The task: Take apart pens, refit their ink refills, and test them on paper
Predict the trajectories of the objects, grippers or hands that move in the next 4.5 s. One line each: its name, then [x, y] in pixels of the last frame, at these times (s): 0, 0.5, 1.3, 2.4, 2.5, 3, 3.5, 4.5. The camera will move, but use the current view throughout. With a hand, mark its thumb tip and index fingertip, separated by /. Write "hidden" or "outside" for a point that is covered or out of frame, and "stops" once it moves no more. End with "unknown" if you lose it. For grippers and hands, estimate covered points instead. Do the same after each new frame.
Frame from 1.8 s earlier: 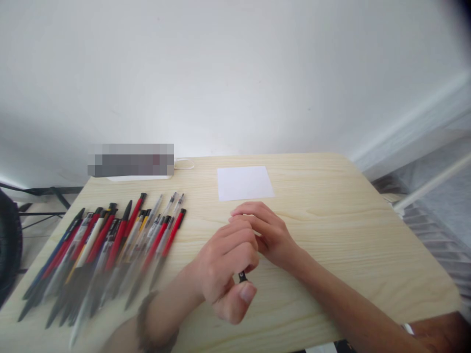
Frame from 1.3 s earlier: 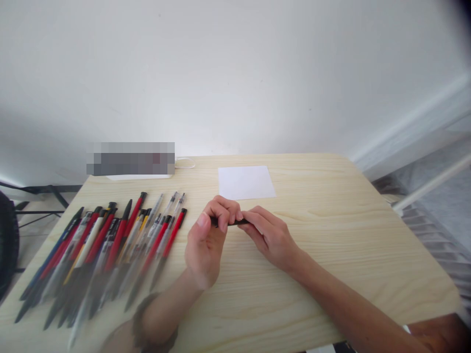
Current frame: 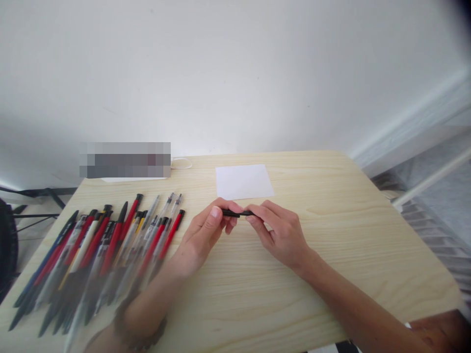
black retractable pen: [249, 213] [248, 215] [248, 214] [255, 221] [255, 222] [253, 222] [256, 219] [255, 212]
black pen push button with clip: [230, 213] [230, 218] [234, 214] [235, 231] [235, 231] [234, 231] [235, 226] [225, 211]
left hand: [218, 208]/[241, 211] [220, 211]/[240, 211] [229, 215]/[243, 212] [233, 236]/[242, 224] [235, 237]/[243, 225] [234, 235]/[242, 223] [233, 231]/[240, 221] [232, 221]/[230, 213]
right hand: [251, 219]/[245, 213] [251, 221]/[244, 215] [253, 219]/[246, 213] [250, 227]/[256, 224] [248, 228]/[255, 225] [248, 227]/[255, 224] [250, 224]/[257, 222] [251, 217]/[254, 219]

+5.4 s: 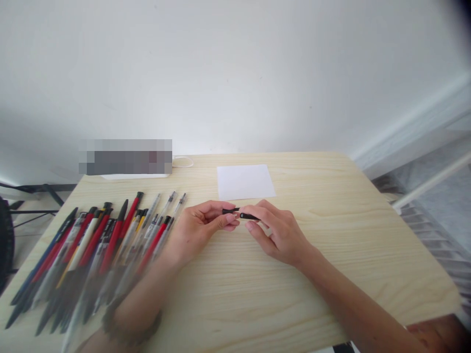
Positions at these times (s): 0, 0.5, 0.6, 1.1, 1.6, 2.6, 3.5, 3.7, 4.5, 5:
black retractable pen: [254, 218] [260, 227] [260, 227] [262, 233] [268, 231] [269, 230] [270, 228] [269, 228] [266, 230] [256, 218]
black pen push button with clip: [230, 211] [233, 216] [233, 217] [232, 213] [235, 211] [238, 215] [240, 214] [240, 214] [236, 215] [237, 216]
left hand: [236, 217]/[235, 208] [239, 222]/[238, 214] [240, 223]/[239, 215] [238, 220]/[237, 212] [237, 217]/[238, 207] [241, 224]/[241, 215] [238, 223]/[239, 214] [238, 224]/[239, 214] [238, 221]/[235, 216] [239, 223]/[236, 219]
right hand: [250, 226]/[241, 213] [245, 228]/[241, 223] [245, 227]/[241, 224] [250, 224]/[244, 221] [251, 222]/[246, 218] [250, 222]/[248, 222] [251, 219]/[248, 217] [250, 219]/[249, 218] [247, 223]/[246, 221] [254, 221]/[253, 222]

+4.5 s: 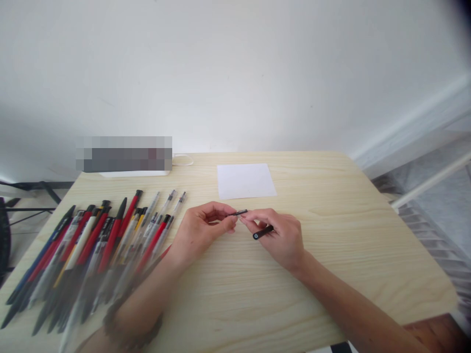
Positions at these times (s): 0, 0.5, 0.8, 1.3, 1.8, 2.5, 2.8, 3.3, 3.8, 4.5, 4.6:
black retractable pen: [267, 229] [257, 217] [254, 219] [253, 222] [256, 223] [259, 231] [263, 223] [260, 231] [261, 224] [253, 222] [256, 220]
black pen push button with clip: [237, 214] [237, 215] [240, 218] [242, 223] [243, 225] [246, 236] [242, 227] [248, 235] [243, 228] [239, 222] [241, 222]
left hand: [239, 220]/[235, 215] [239, 222]/[236, 218] [241, 224]/[239, 219] [241, 229]/[240, 219] [241, 232]/[243, 223] [246, 240]/[249, 232] [243, 232]/[246, 223] [247, 239]/[249, 235] [242, 233]/[246, 223] [236, 226]/[235, 221] [235, 225]/[236, 221]
right hand: [248, 222]/[247, 220] [254, 220]/[253, 221] [253, 221]/[249, 220] [253, 222]/[248, 220] [254, 225]/[256, 229] [254, 224]/[250, 222] [255, 215]/[252, 215] [251, 222]/[248, 219] [254, 216]/[250, 216] [241, 237]/[250, 226] [239, 236]/[257, 229]

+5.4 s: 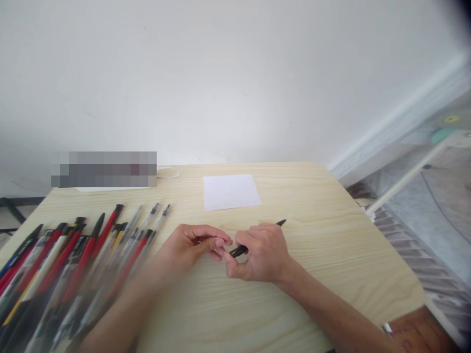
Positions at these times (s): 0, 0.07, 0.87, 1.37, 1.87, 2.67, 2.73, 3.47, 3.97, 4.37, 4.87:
black retractable pen: [250, 245] [250, 246] [246, 244] [245, 248] [231, 260] [237, 264] [235, 269] [256, 219] [256, 257] [262, 226] [253, 218]
black pen push button with clip: [234, 253] [235, 254] [232, 251] [230, 259] [210, 298] [221, 305] [222, 313] [288, 203] [266, 272] [290, 212] [283, 201]
left hand: [225, 243]/[231, 243] [226, 243]/[231, 243] [230, 242]/[232, 244] [230, 239]/[229, 242] [223, 234]/[232, 230] [222, 240]/[234, 231] [222, 241]/[234, 227] [228, 238]/[233, 236] [226, 238]/[234, 224] [233, 250]/[235, 220] [229, 239]/[233, 237]
right hand: [230, 253]/[243, 253] [230, 254]/[242, 254] [226, 252]/[239, 252] [226, 260]/[230, 256] [199, 315]/[223, 285] [215, 310]/[229, 303] [215, 322]/[230, 308] [293, 196]/[283, 223] [276, 283]/[250, 272] [299, 203]/[280, 220] [294, 194]/[272, 217]

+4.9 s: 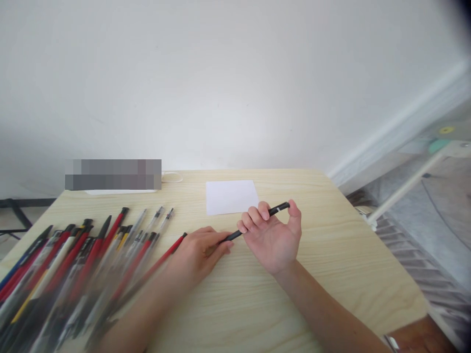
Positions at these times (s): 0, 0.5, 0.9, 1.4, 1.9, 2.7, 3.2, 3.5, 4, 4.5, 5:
black retractable pen: [254, 223] [245, 226] [235, 228] [227, 229] [226, 233] [213, 224] [213, 226] [217, 231] stops
black pen push button with clip: [283, 207] [268, 203] [256, 207] [248, 208] [252, 206] [247, 207] [240, 215] [238, 214] [234, 215] [235, 214] [238, 212]
left hand: [230, 243]/[235, 241] [229, 249]/[238, 238] [225, 246]/[231, 238] [222, 244]/[223, 249] [223, 244]/[217, 256] [214, 233]/[209, 239] [215, 235]/[215, 239] [216, 240]/[216, 245] [216, 239]/[216, 246] [217, 238]/[216, 249] [216, 238]/[218, 244]
right hand: [293, 200]/[272, 221] [278, 196]/[261, 212] [262, 199]/[245, 205] [250, 206]/[234, 207] [251, 205]/[239, 213] [243, 211]/[234, 204] [246, 210]/[242, 203] [246, 210]/[243, 202] [242, 214]/[236, 203] [243, 215]/[239, 199] [242, 216]/[240, 201]

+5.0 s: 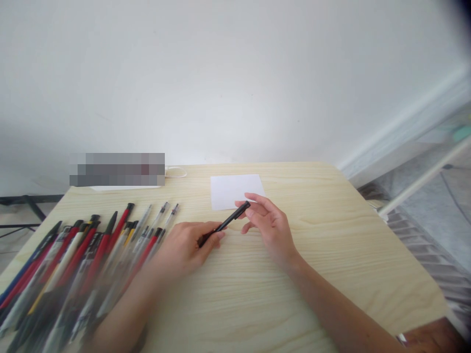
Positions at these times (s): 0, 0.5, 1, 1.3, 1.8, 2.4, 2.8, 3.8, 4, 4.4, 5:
black retractable pen: [223, 226] [239, 214] [243, 213] [244, 216] [246, 217] [268, 221] [269, 224] [253, 225] [243, 226] [236, 221] [237, 219]
black pen push button with clip: [244, 208] [262, 196] [267, 196] [265, 199] [268, 200] [293, 208] [292, 210] [279, 212] [268, 210] [257, 214] [260, 213]
left hand: [222, 234]/[224, 240] [224, 242]/[228, 221] [223, 239]/[226, 235] [226, 240]/[226, 237] [225, 238]/[226, 238] [226, 247]/[230, 232] [225, 246]/[228, 232] [235, 250]/[236, 234] [233, 244]/[235, 232] [223, 232]/[227, 224] [221, 231]/[226, 224]
right hand: [248, 212]/[245, 196] [258, 201]/[258, 190] [270, 196]/[269, 188] [270, 198]/[267, 190] [283, 198]/[260, 207] [294, 197]/[290, 209] [292, 198]/[289, 206] [282, 201]/[278, 208] [276, 200]/[265, 209] [272, 203]/[245, 209] [272, 203]/[246, 209]

